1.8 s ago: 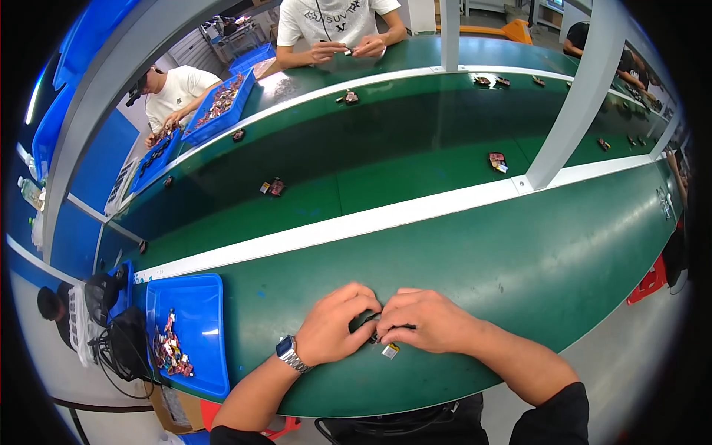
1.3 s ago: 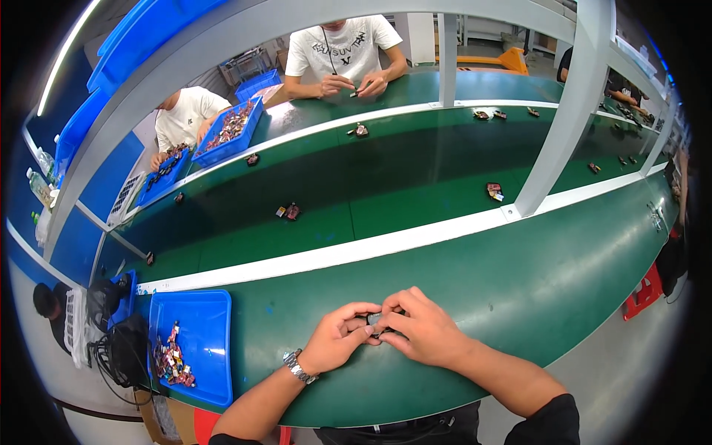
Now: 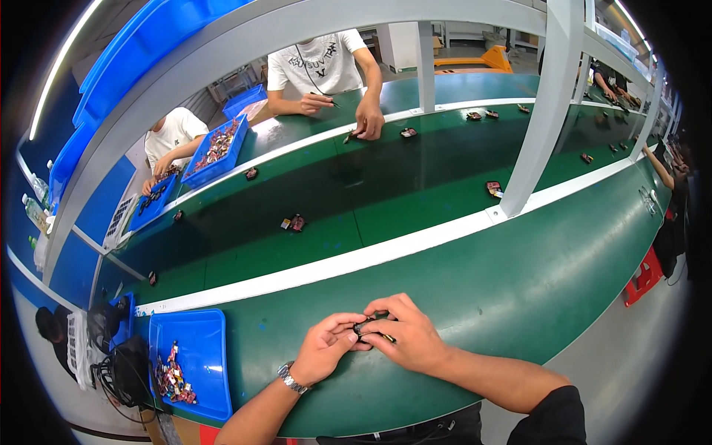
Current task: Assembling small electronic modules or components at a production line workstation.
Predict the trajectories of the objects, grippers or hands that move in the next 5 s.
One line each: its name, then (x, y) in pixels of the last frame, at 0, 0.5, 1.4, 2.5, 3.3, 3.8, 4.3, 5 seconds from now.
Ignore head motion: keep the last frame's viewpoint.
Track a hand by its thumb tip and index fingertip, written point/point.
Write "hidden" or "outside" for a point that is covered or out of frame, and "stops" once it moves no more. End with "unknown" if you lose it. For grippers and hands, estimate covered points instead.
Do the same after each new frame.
black module with red circuit board and battery: (365, 329) (370, 325) (361, 329) (348, 337) (347, 347) (350, 347) (341, 352) (406, 266)
left hand: (355, 335)/(364, 317) (353, 334)/(363, 318) (349, 335)/(354, 321) (346, 336)/(354, 320) (346, 343)/(355, 326) (336, 343)/(342, 327) (332, 344)/(338, 326) (310, 312)/(317, 307)
right hand: (370, 338)/(366, 330) (367, 338)/(361, 331) (363, 341)/(354, 333) (366, 339)/(359, 331) (368, 343)/(360, 338) (357, 351)/(353, 338) (344, 357)/(346, 339) (403, 208)/(413, 183)

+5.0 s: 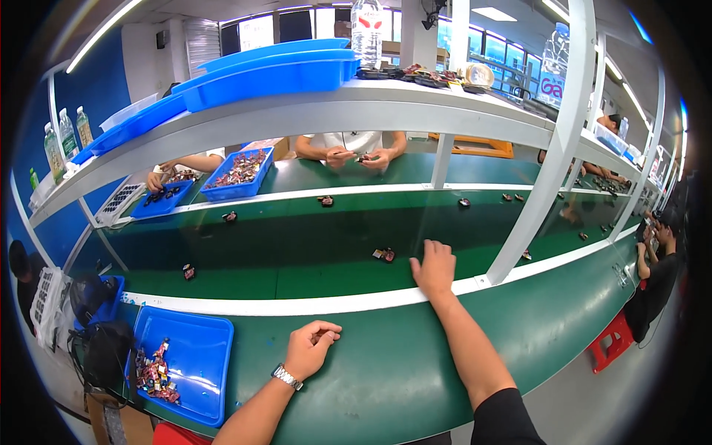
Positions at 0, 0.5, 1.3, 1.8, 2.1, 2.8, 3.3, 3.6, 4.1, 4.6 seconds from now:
black module with red circuit board and battery: (451, 283) (467, 256) stops
black module with red circuit board and battery: (387, 256) (370, 293) (349, 343) (350, 345) (349, 338) (351, 342) (347, 343) stops
left hand: (330, 333)/(337, 329) (324, 324)/(332, 319) (342, 342)/(352, 328) (343, 346)/(350, 331) (343, 341)/(349, 325) (342, 345)/(350, 329) (340, 351)/(347, 337) (337, 347)/(345, 336) (334, 344)/(342, 333) (336, 342)/(342, 330)
right hand: (414, 260)/(426, 242) (369, 304)/(374, 269) (361, 351)/(360, 340) (355, 352)/(351, 344) (352, 344)/(349, 337) (355, 348)/(352, 342) (352, 353)/(348, 346) (348, 354)/(344, 346) (346, 353)/(339, 343) (349, 350)/(343, 338)

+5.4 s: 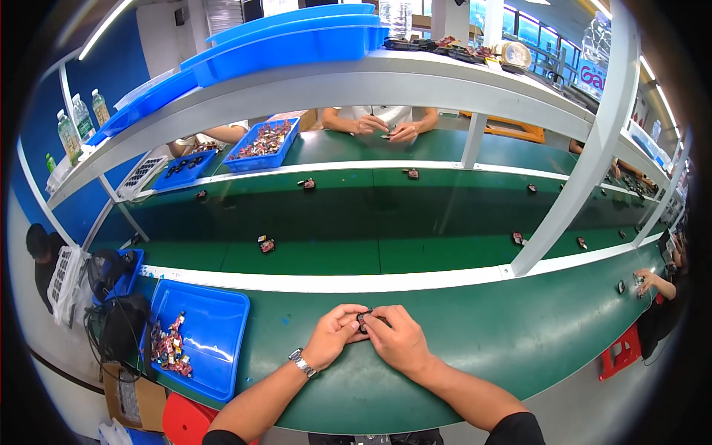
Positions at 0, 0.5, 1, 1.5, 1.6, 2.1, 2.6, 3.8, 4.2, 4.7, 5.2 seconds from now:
black module with red circuit board and battery: (364, 322) (369, 323) (404, 323) (379, 317) (381, 316) (399, 279) (448, 237) stops
black module with red circuit board and battery: (621, 287) (621, 287) (621, 287) (621, 287) (621, 287) (621, 287) (621, 287) (432, 353) (372, 332) (361, 337) (356, 325)
left hand: (357, 322)/(365, 309) (356, 322)/(363, 311) (344, 314)/(348, 309) (356, 326)/(359, 314) (356, 326)/(359, 314) (352, 320)/(348, 295) (345, 324)/(350, 315) (361, 325)/(366, 321) (359, 329)/(364, 317) (363, 337)/(366, 327) (357, 328)/(360, 316)
right hand: (373, 328)/(369, 318) (371, 326)/(368, 318) (358, 320)/(358, 308) (367, 321)/(369, 313) (367, 322)/(369, 314) (387, 276)/(391, 271) (503, 276)/(507, 279) (435, 356)/(426, 337) (395, 332)/(380, 316) (379, 351)/(367, 337) (373, 343)/(371, 336)

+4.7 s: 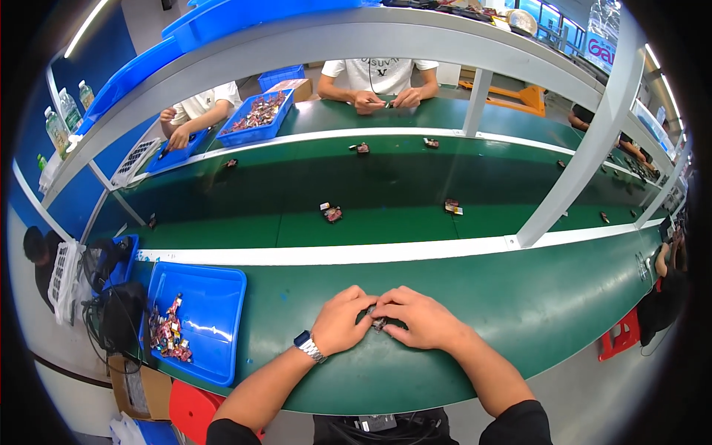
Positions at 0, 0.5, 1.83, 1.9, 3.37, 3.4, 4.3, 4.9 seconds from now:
black module with red circuit board and battery: (376, 319) (369, 307) hidden hidden (369, 302) (369, 302) (365, 304) (363, 304)
left hand: (371, 313)/(374, 302) (365, 304)/(368, 291) (364, 308)/(370, 300) (363, 308)/(371, 299) (357, 302)/(363, 294) stops
right hand: (389, 328)/(376, 314) (383, 320)/(381, 313) (376, 318)/(377, 310) (377, 318)/(377, 311) (370, 316)/(368, 305) (370, 316)/(368, 305) (374, 310)/(373, 302) (372, 308)/(370, 302)

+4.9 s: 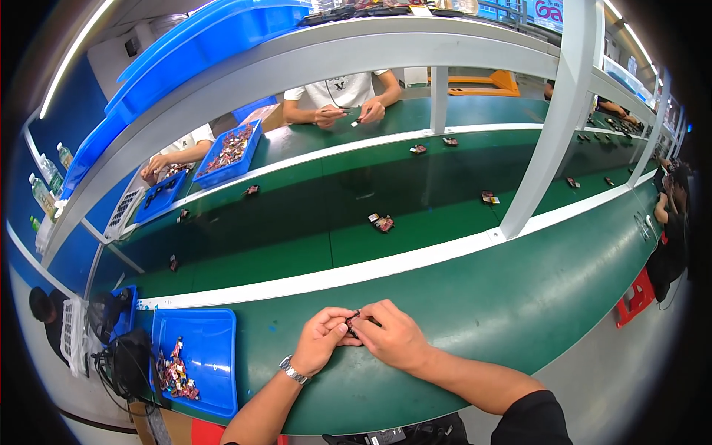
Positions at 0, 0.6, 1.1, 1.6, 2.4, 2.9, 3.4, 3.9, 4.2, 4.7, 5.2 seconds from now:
black module with red circuit board and battery: (353, 325) (351, 324) (355, 326) (355, 330) (362, 290) (369, 230) stops
black module with red circuit board and battery: (384, 224) (384, 224) (384, 224) (384, 224) (384, 224) (399, 213) (438, 235) (413, 365) (307, 341) (269, 321) (285, 321)
left hand: (345, 324)/(352, 314) (342, 323)/(349, 312) (347, 321)/(347, 312) (348, 324)/(348, 314) (340, 317)/(337, 299) (337, 318)/(339, 306) (325, 307)/(327, 299) (323, 308)/(340, 300) (329, 302)/(337, 287) (337, 313)/(344, 296) (338, 321)/(344, 302)
right hand: (361, 329)/(357, 324) (359, 328)/(355, 321) (360, 320)/(357, 310) (357, 321)/(355, 312) (366, 282)/(366, 273) (399, 217)/(414, 201) (401, 237)/(414, 213) (352, 329)/(326, 288) (359, 312)/(339, 295) (352, 323)/(348, 315) (350, 321)/(349, 316)

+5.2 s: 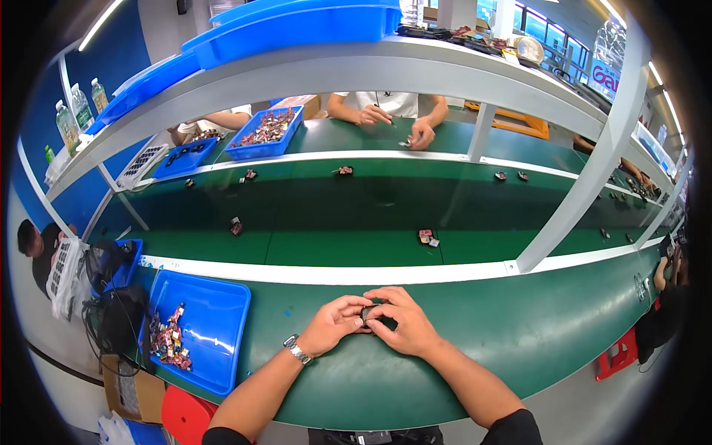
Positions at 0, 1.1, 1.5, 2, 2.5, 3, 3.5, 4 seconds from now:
right hand: (373, 323)/(373, 318) (368, 325)/(363, 315) (368, 325)/(363, 314) (368, 322)/(364, 314) (366, 325)/(360, 312) (372, 320)/(369, 312) stops

